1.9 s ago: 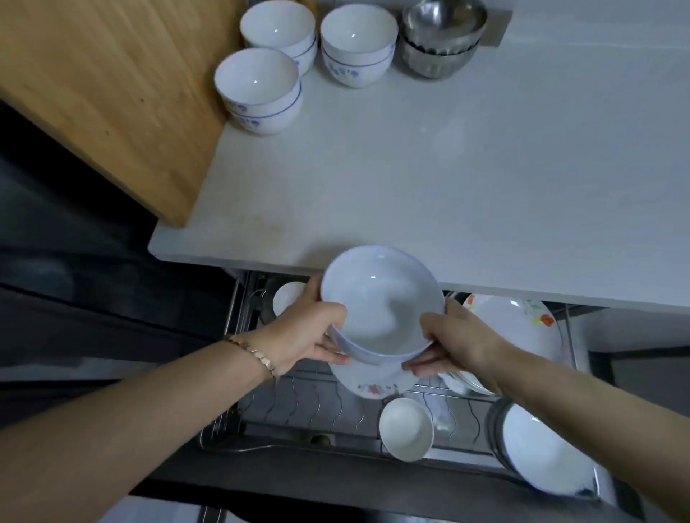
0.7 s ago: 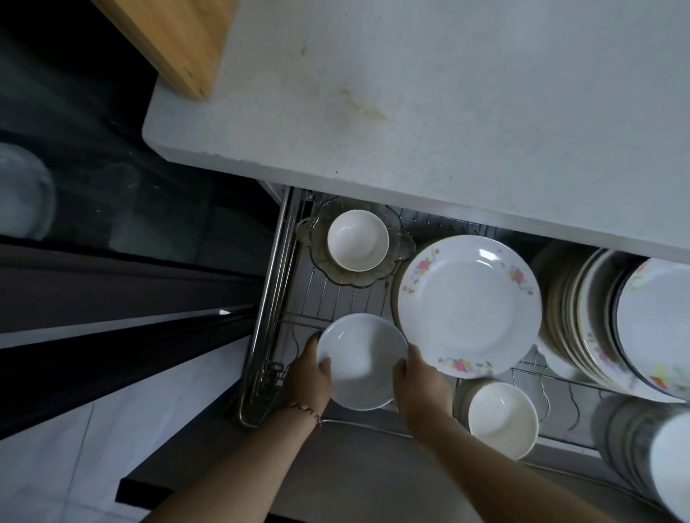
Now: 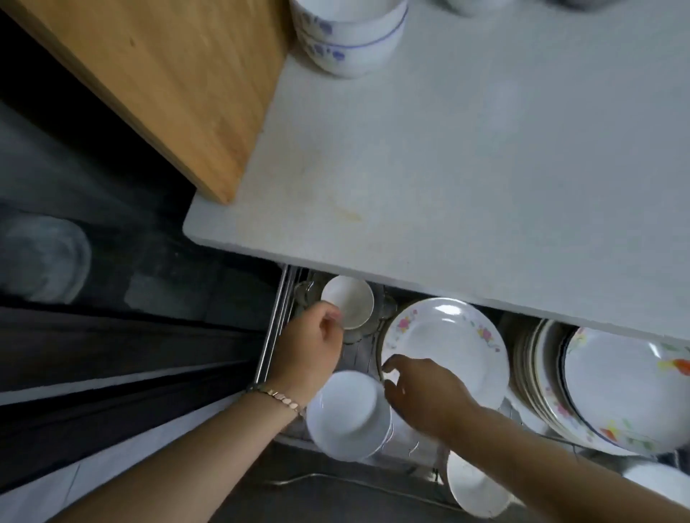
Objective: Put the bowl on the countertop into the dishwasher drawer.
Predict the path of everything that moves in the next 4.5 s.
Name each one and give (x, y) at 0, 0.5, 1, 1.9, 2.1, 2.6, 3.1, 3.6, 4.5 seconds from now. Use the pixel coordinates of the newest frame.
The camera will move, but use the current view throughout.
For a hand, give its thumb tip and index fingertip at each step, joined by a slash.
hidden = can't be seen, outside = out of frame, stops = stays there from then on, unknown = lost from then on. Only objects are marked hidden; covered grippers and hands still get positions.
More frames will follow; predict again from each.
stack of blue-flowered white bowls: (350, 30) (350, 30) (404, 117) outside outside (562, 509) (520, 485) (519, 479) hidden
small cream bowl stack: (478, 484) hidden hidden (484, 473) (462, 466) (430, 463) (430, 463) (433, 463) hidden
left hand: (333, 321)/(341, 311) (319, 126)/(327, 118) (357, 90)/(339, 94) (482, 455)/(469, 463) (457, 458)/(441, 443) (410, 451)/(409, 435) (406, 446)/(411, 432) (414, 444)/(409, 434) (361, 128)/(383, 128)
right hand: (384, 376)/(380, 367) outside/(375, 40) (433, 153)/(422, 141) (626, 480)/(587, 435) (602, 473)/(566, 437) (560, 449)/(524, 425) (504, 422)/(485, 417) (512, 432)/(494, 422) (475, 145)/(466, 153)

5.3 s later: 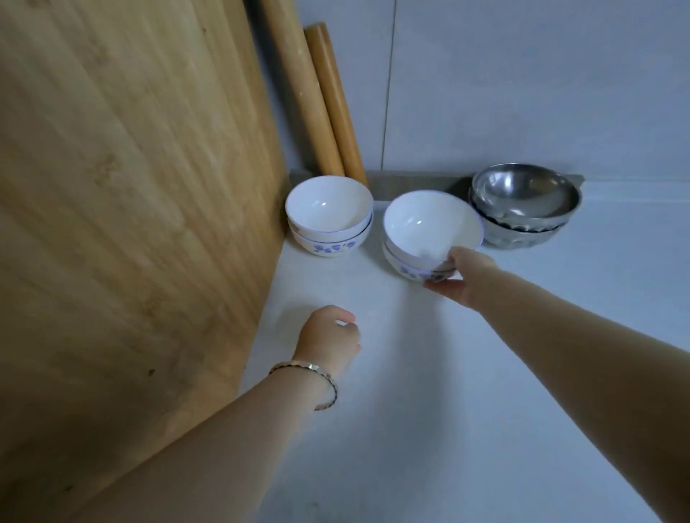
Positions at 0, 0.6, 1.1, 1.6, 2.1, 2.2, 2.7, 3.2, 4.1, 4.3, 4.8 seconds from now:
stack of blue-flowered white bowls: (431, 235) outside outside outside outside outside stops
stack of steel bowls: (523, 205) (523, 205) (523, 205) (523, 205) (523, 205) (523, 205) (523, 205) (522, 204) outside outside outside
left hand: (344, 329)/(358, 321) outside outside outside outside outside (500, 402)/(502, 409) (422, 306)/(436, 309) outside outside outside
right hand: (443, 263)/(440, 255) outside outside outside outside outside (641, 378)/(630, 391) (525, 211)/(521, 222) outside outside outside

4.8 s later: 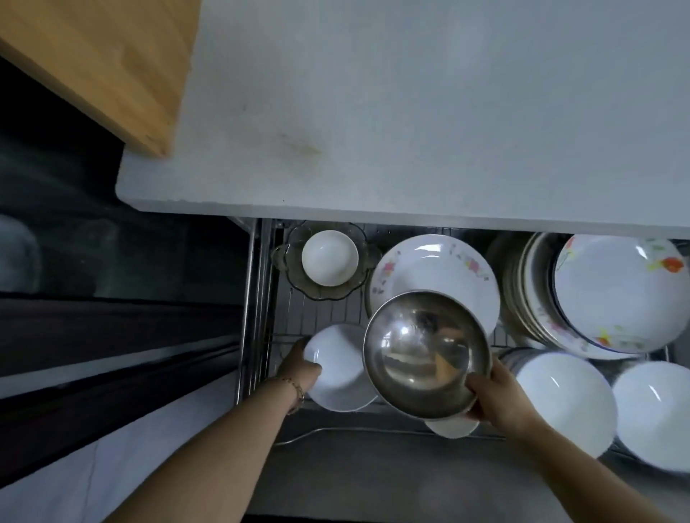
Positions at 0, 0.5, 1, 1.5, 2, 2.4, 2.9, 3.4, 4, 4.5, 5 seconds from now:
stack of pale white bowls: (339, 368) (318, 373) (273, 357) (332, 387) (358, 396) (353, 394) (358, 391) (357, 389) hidden hidden hidden
stack of steel bowls: (426, 354) (452, 366) (350, 378) (393, 382) (357, 343) stops
left hand: (318, 370)/(316, 341) (285, 389)/(288, 371) (239, 385)/(242, 357) (289, 395)/(299, 363) (314, 393)/(328, 358) (309, 394)/(306, 375) (312, 384)/(324, 343) (329, 368)/(305, 345) outside outside (392, 4)/outside
right hand: (462, 378)/(451, 361) (488, 379)/(478, 348) (373, 376)/(365, 359) (402, 363)/(409, 356) (386, 370)/(380, 356) (397, 378)/(396, 359) (399, 375)/(399, 345) (399, 364)/(408, 339) outside/(434, 29) outside outside

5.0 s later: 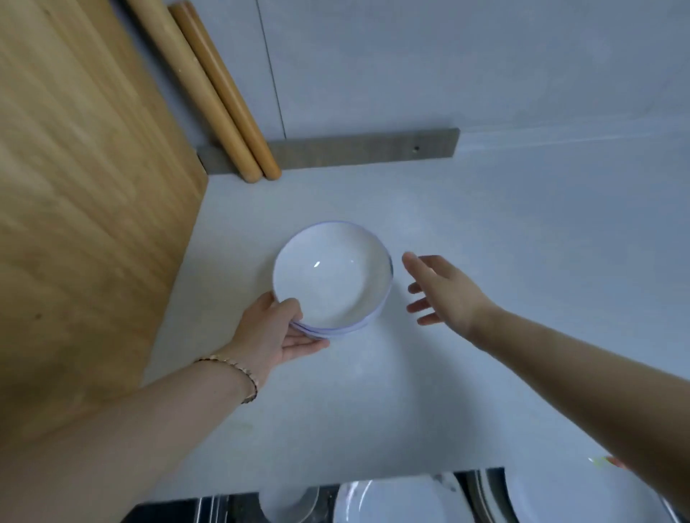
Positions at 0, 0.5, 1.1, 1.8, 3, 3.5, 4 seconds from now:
stack of blue-flowered white bowls: (332, 278) outside outside outside outside hidden hidden
wire dish rack drawer: (410, 501) (410, 501) (410, 501) outside (396, 445) (403, 449) (410, 453)
left hand: (299, 319)/(303, 309) outside outside outside unknown
right hand: (401, 254)/(404, 262) outside outside outside outside outside/(559, 509) (544, 499)/(530, 455)

